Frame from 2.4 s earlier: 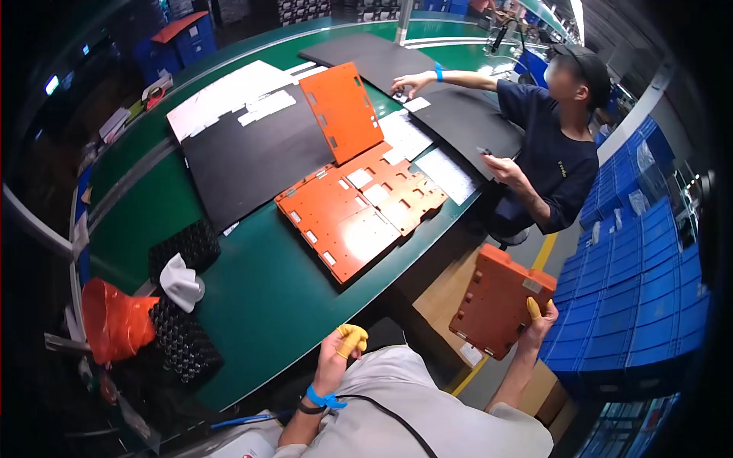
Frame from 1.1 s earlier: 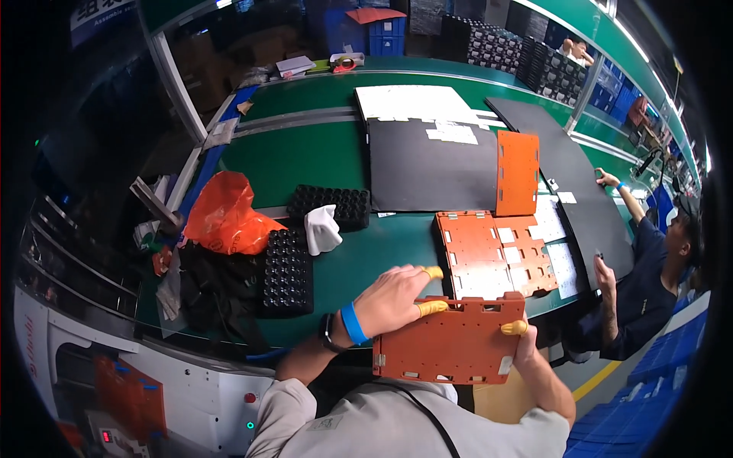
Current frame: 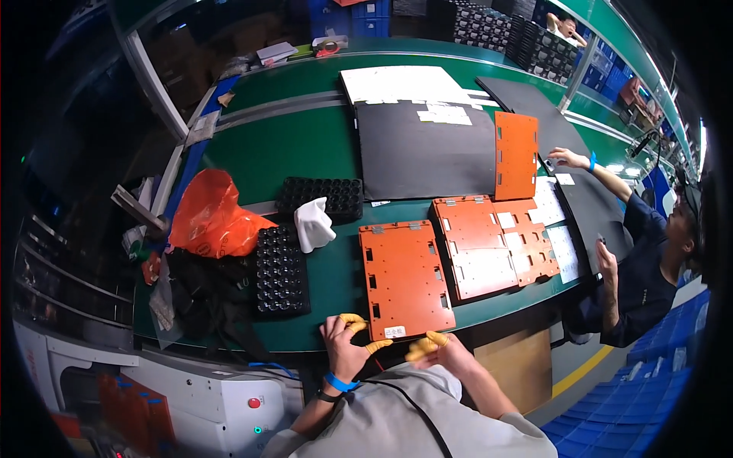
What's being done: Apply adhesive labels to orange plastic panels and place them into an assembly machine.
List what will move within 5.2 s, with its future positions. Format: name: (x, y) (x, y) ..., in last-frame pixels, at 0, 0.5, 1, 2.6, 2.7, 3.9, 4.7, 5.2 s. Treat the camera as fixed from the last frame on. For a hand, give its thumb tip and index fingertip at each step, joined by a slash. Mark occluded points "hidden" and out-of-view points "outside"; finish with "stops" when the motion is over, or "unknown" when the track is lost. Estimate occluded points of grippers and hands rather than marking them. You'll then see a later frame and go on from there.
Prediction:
bunch of small silver-white label plates: (446, 116) (446, 116) (446, 116) (454, 130) (453, 130) (413, 159) (405, 214) (412, 207)
left hand: (388, 341)/(366, 329) (382, 335)/(363, 323) (378, 341)/(359, 326) (383, 340)/(364, 322) (383, 340)/(364, 324) (394, 269)/(401, 261) (392, 183)/(407, 182) (387, 181)/(412, 179)
right hand: (427, 332)/(413, 345) (409, 319)/(399, 287) (427, 114)/(449, 104) (435, 135)/(440, 127) (434, 138)/(440, 130) (414, 151)/(414, 152) (427, 167)/(436, 163) (427, 173)/(430, 173)

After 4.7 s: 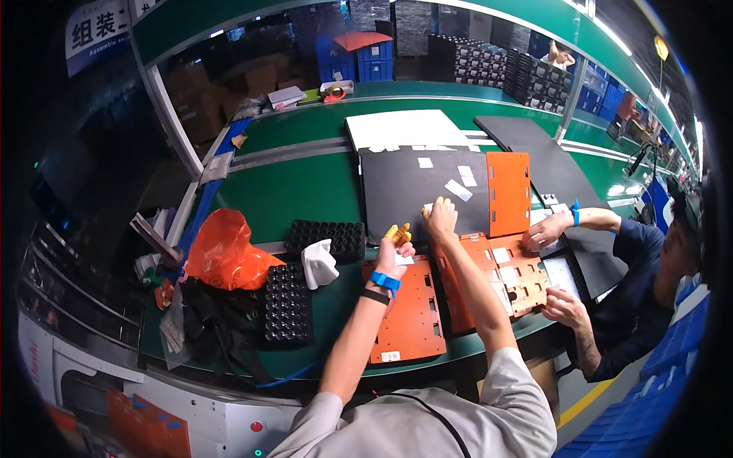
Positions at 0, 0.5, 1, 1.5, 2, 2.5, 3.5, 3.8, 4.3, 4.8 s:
bunch of small silver-white label plates: (403, 254) (411, 248) (410, 258) (408, 252) (406, 252) (414, 255) (410, 253) (409, 256) (414, 259) (417, 259)
left hand: (393, 225)/(407, 224) (388, 224)/(411, 221) (399, 228)/(411, 232) (399, 228)/(410, 225) (396, 225)/(411, 221) (406, 226)/(427, 225) (401, 228)/(417, 228) (393, 228)/(413, 226) (407, 234)/(416, 237) (409, 228)/(419, 237)
right hand: (426, 209)/(435, 205) (426, 215)/(428, 214) (435, 198)/(442, 190) (426, 209)/(430, 195) (432, 212)/(435, 201) (433, 209)/(434, 205) (417, 207)/(420, 207) (422, 221)/(422, 217) (444, 173)/(463, 162) (424, 197)/(439, 183)

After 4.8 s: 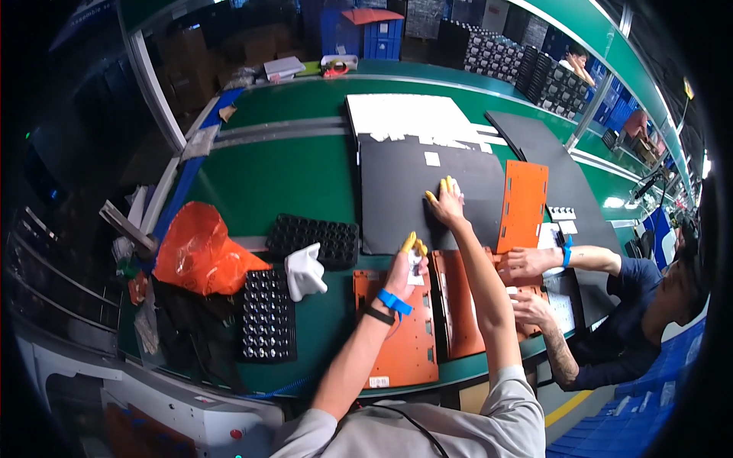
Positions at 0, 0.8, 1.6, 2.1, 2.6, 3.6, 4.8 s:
orange hinged panel fixture: (402, 334) (402, 334) (402, 334) (402, 334) (402, 334) (395, 290) (393, 281)
bunch of small silver-white label plates: (415, 269) (402, 273) (382, 286) (386, 297) (330, 347) (334, 378) (333, 371)
left hand: (409, 234)/(420, 245) (384, 240)/(404, 240) (371, 253)/(383, 257) (373, 262)/(391, 265) (348, 339)/(345, 332) (353, 378)/(350, 361) (312, 343)/(337, 339)
right hand: (426, 194)/(444, 180) (408, 205)/(412, 203) (422, 217)/(427, 216) (397, 274)/(394, 263) (397, 374)/(387, 347) (429, 220)/(440, 192) (341, 380)/(319, 347)

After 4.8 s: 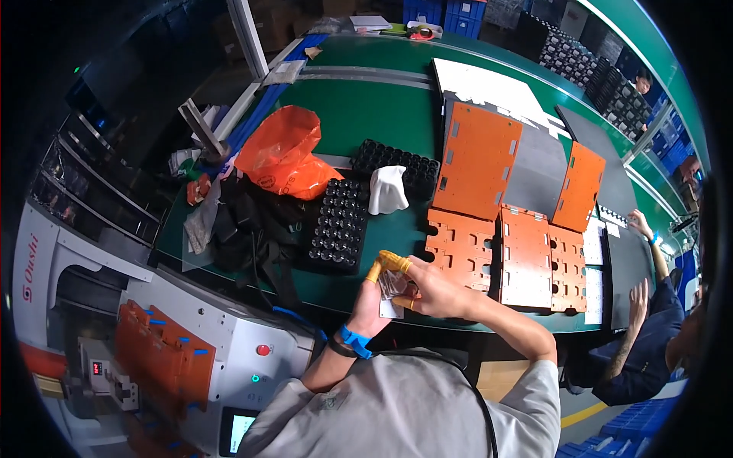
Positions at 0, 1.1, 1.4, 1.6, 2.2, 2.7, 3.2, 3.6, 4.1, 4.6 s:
bunch of small silver-white label plates: (392, 291) (389, 286) (382, 287) (376, 286) (371, 298) (366, 291) (370, 290) (372, 290) (405, 288) (429, 286)
small silver label plate: hidden hidden hidden hidden hidden hidden (385, 279) (388, 277) (423, 265) (488, 242)
small black round part: hidden hidden hidden hidden hidden (384, 260) (389, 277) (391, 275) hidden hidden
left hand: (376, 261)/(402, 261) (375, 259)/(403, 260) (369, 275)/(393, 270) (361, 284)/(388, 275) (365, 289)/(388, 281) (349, 283)/(377, 279) (384, 291)/(382, 264) (391, 288)/(384, 261) (410, 287)/(417, 253) (439, 283)/(444, 258)
right hand: (399, 301)/(387, 262) (401, 305)/(395, 282) (385, 295)/(377, 267) (371, 236)/(369, 217) (368, 196)/(372, 199) (390, 269)/(392, 251) (400, 286)/(393, 266) (399, 284)/(396, 266) (423, 275)/(423, 267) (497, 247)/(495, 249)

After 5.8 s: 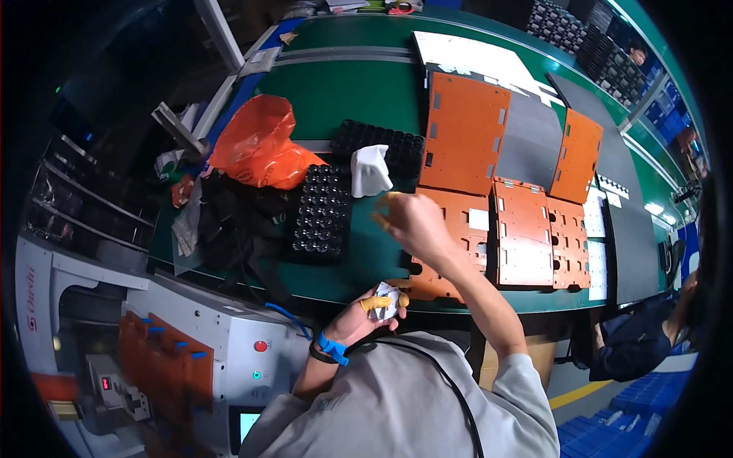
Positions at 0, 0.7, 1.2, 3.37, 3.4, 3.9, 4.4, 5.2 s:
bunch of small silver-white label plates: (385, 303) (366, 295) (357, 281) (397, 288) (397, 285) (387, 284) (381, 284) (382, 300)
small silver label plate: hidden hidden hidden (453, 253) (463, 248) (482, 247) stops
left hand: (383, 293)/(402, 281) (355, 281)/(384, 272) (338, 273)/(365, 265) (416, 282)/(414, 253) (417, 282)/(413, 252) (408, 281)/(400, 254) (401, 279)/(396, 256) (372, 283)/(400, 284)
right hand: (379, 212)/(385, 203) (347, 168)/(348, 162) (367, 255)/(363, 235) (455, 256)/(457, 253) (467, 252)/(470, 250) (486, 245)/(492, 260) (483, 250)/(494, 257) (496, 239)/(507, 232)

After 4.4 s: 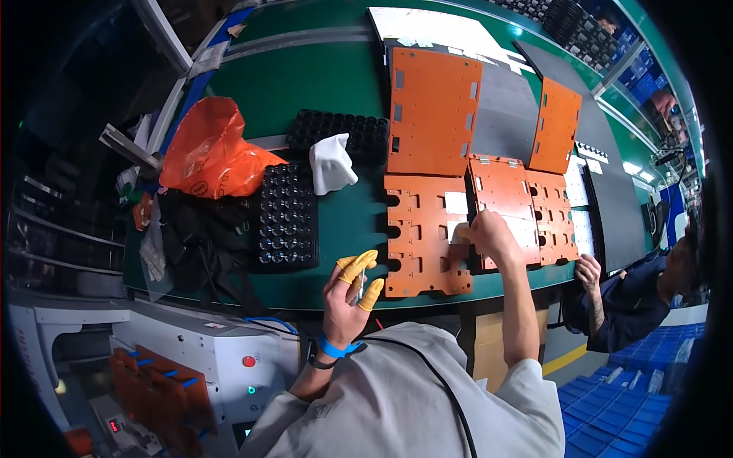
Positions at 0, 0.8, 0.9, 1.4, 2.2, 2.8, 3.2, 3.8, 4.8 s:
orange hinged panel fixture: (547, 176) (547, 176) (547, 176) (531, 169) (557, 214) (546, 211) (546, 213) (540, 215) (543, 370)
bunch of small silver-white label plates: (359, 287) (362, 303) (366, 302) (377, 296) (390, 294) (407, 301) (407, 296) (416, 294) (427, 291)
left hand: (379, 280)/(371, 255) (349, 287)/(379, 282) (353, 280)/(387, 286) (362, 269)/(396, 281) (384, 269)/(409, 284) (403, 275)/(427, 292) (401, 271)/(426, 287) (410, 268)/(435, 284) (428, 264)/(440, 287)
right hand: (463, 232)/(475, 238) (476, 222)/(488, 213) (522, 198)/(530, 190) (551, 107)/(575, 118) (586, 235)/(589, 217) (550, 260)/(568, 235) (555, 251)/(570, 235) (550, 211)/(555, 226) (546, 388)/(545, 382)

